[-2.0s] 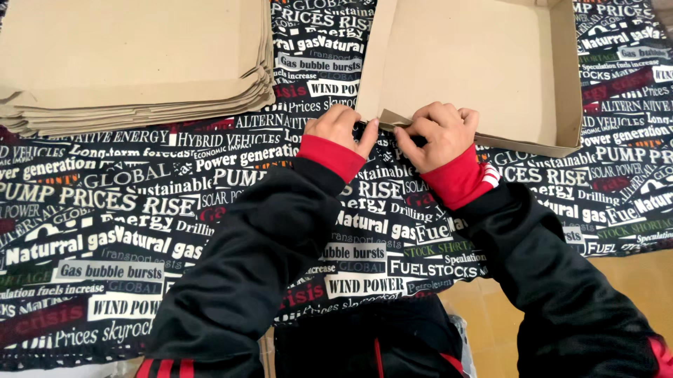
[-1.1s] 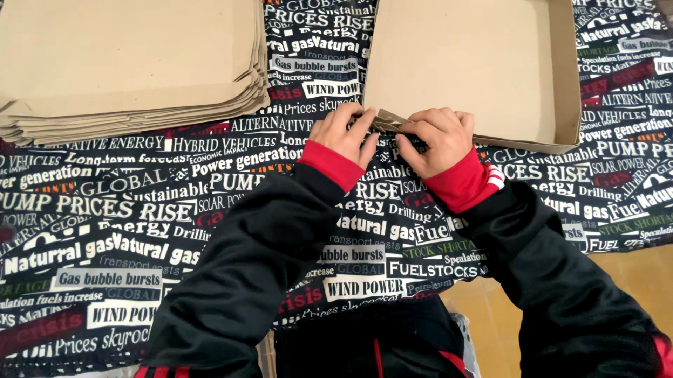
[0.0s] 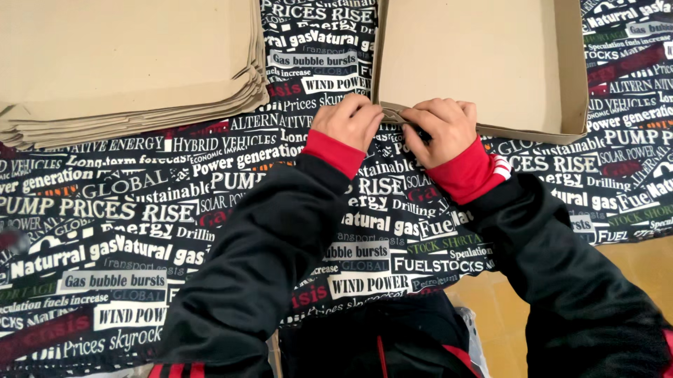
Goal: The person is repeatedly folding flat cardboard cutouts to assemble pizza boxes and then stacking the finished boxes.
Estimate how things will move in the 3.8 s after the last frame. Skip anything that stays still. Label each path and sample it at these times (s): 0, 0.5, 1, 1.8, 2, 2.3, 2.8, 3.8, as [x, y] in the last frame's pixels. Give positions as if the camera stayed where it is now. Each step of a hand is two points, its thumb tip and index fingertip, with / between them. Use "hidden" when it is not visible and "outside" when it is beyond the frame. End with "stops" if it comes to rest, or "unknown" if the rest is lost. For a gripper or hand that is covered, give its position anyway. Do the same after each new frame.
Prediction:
folded cardboard pizza box lid: [475, 55] [474, 55] [479, 42] [491, 27] [504, 18] outside [554, 52] [497, 33]
folded cardboard pizza box base: [475, 59] [473, 59] [483, 39] [481, 45] [481, 45] [492, 27] [492, 27] [503, 52]
left hand: [381, 115]/[379, 111] [384, 120]/[387, 117] [376, 120]/[382, 102] [380, 127]/[382, 106] [384, 127]/[383, 102] [394, 125]/[384, 94] [395, 148]/[398, 101] [394, 95]/[390, 67]
right hand: [405, 124]/[403, 117] [403, 122]/[401, 115] [399, 103]/[391, 97] [423, 70]/[417, 49] [434, 47]/[427, 22] outside outside [590, 117]/[603, 118]

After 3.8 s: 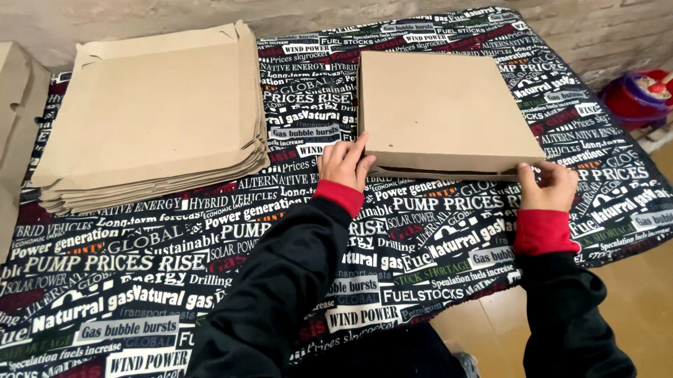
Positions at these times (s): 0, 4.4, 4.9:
folded cardboard pizza box lid: [442, 108] outside outside
folded cardboard pizza box base: [442, 122] outside outside
nested pair of cardboard box cutouts: [156, 103] [156, 103] [140, 111]
left hand: [370, 156]/[365, 136] [142, 182]/[130, 163] [134, 170]/[133, 166]

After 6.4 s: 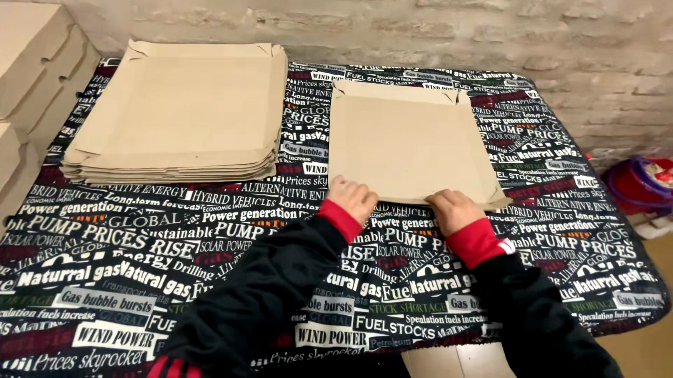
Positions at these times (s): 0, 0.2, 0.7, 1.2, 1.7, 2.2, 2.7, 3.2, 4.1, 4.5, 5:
nested pair of cardboard box cutouts: [410, 143] [408, 135] [405, 132] [406, 133] [406, 132] [408, 131] [408, 130] [408, 131] [436, 124] [452, 136] [453, 141]
left hand: [368, 195]/[368, 199] [326, 193]/[329, 182] [329, 178]/[329, 174] [330, 174]/[329, 173] [332, 172]/[332, 172] [338, 168]/[337, 167] [346, 168]/[343, 165] [340, 162]/[340, 159] [317, 161]/[318, 151] [319, 165]/[323, 157] [334, 172]/[336, 168]
right hand: [435, 207]/[430, 195] [429, 195]/[422, 185] [401, 193]/[391, 162] [394, 194]/[392, 162] [393, 193]/[391, 165] [394, 194]/[392, 168] [393, 192]/[389, 170] [391, 188]/[387, 178] [420, 179]/[425, 150] [474, 212]/[479, 196] [423, 184]/[423, 171]

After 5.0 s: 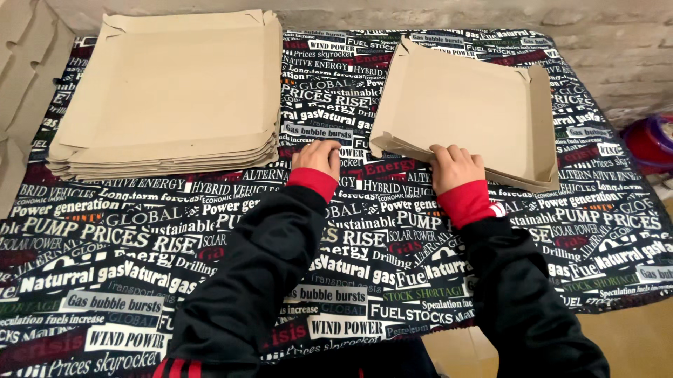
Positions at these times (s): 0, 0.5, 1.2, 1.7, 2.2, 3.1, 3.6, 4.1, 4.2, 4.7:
nested pair of cardboard box cutouts: [465, 113] [464, 118] [465, 117] [467, 116] [466, 114] [468, 115] [467, 120] [487, 124] [488, 123] [518, 140]
left hand: [337, 154]/[339, 149] [376, 169]/[376, 146] [380, 169]/[376, 142] [396, 174]/[386, 137] [391, 170]/[391, 134] [394, 155]/[391, 150] [390, 153]/[386, 145] [404, 179]/[416, 164] [404, 183]/[417, 165] [401, 177]/[407, 173]
right hand: [433, 162]/[432, 149] [423, 174]/[434, 144] [424, 173]/[433, 146] [424, 173]/[434, 146] [423, 171]/[433, 144] [420, 164]/[425, 164] [421, 169]/[424, 170] [419, 176]/[423, 147] [423, 178]/[431, 148] [508, 223]/[517, 218]

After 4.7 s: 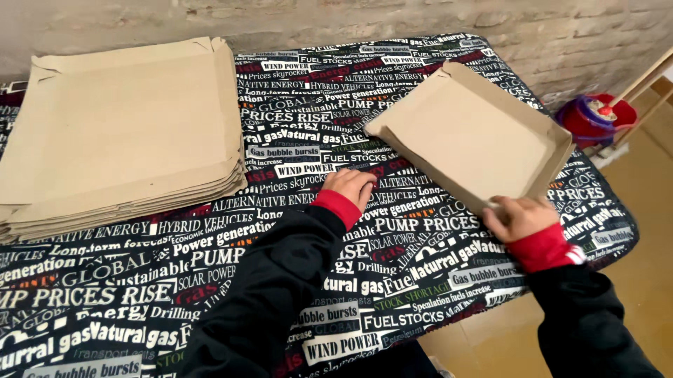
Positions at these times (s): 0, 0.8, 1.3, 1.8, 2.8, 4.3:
nested pair of cardboard box cutouts: [471, 136] [399, 118] stops
left hand: [370, 185]/[375, 180] [343, 178]/[337, 164] [349, 185]/[334, 168] [344, 182]/[341, 169] [356, 194]/[348, 172] [349, 178]/[346, 174]
right hand: [475, 215]/[482, 209] [402, 181]/[400, 179] [412, 188]/[413, 168] [407, 192]/[407, 166] [409, 191]/[407, 173] [401, 171]/[407, 172]

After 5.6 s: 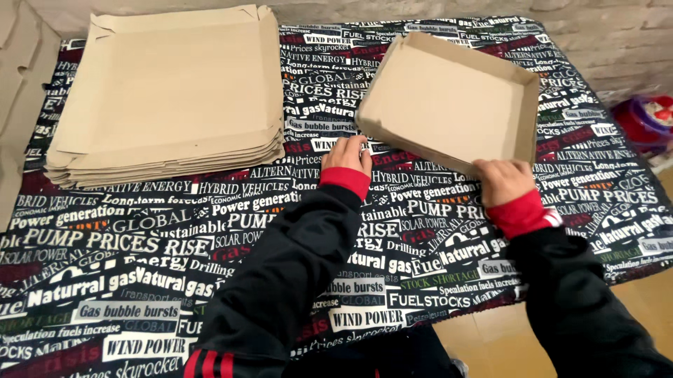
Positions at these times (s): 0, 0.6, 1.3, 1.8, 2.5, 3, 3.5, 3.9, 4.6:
nested pair of cardboard box cutouts: [452, 103] [455, 110] [456, 111] [457, 109] [459, 111] [464, 112] [463, 112] [465, 112] [459, 110]
left hand: [367, 154]/[365, 145] [381, 171]/[379, 148] [381, 174]/[369, 162] [382, 175]/[376, 150] [384, 175]/[395, 147] [382, 164]/[385, 156] [388, 161]/[392, 157] [391, 166]/[390, 170] [386, 162]/[388, 155]
right hand: [477, 171]/[468, 163] [406, 179]/[415, 144] [408, 177]/[417, 143] [410, 179]/[417, 146] [411, 177]/[416, 147] [418, 169]/[421, 167] [414, 167]/[418, 167] [411, 169]/[415, 170] [398, 158]/[391, 150]

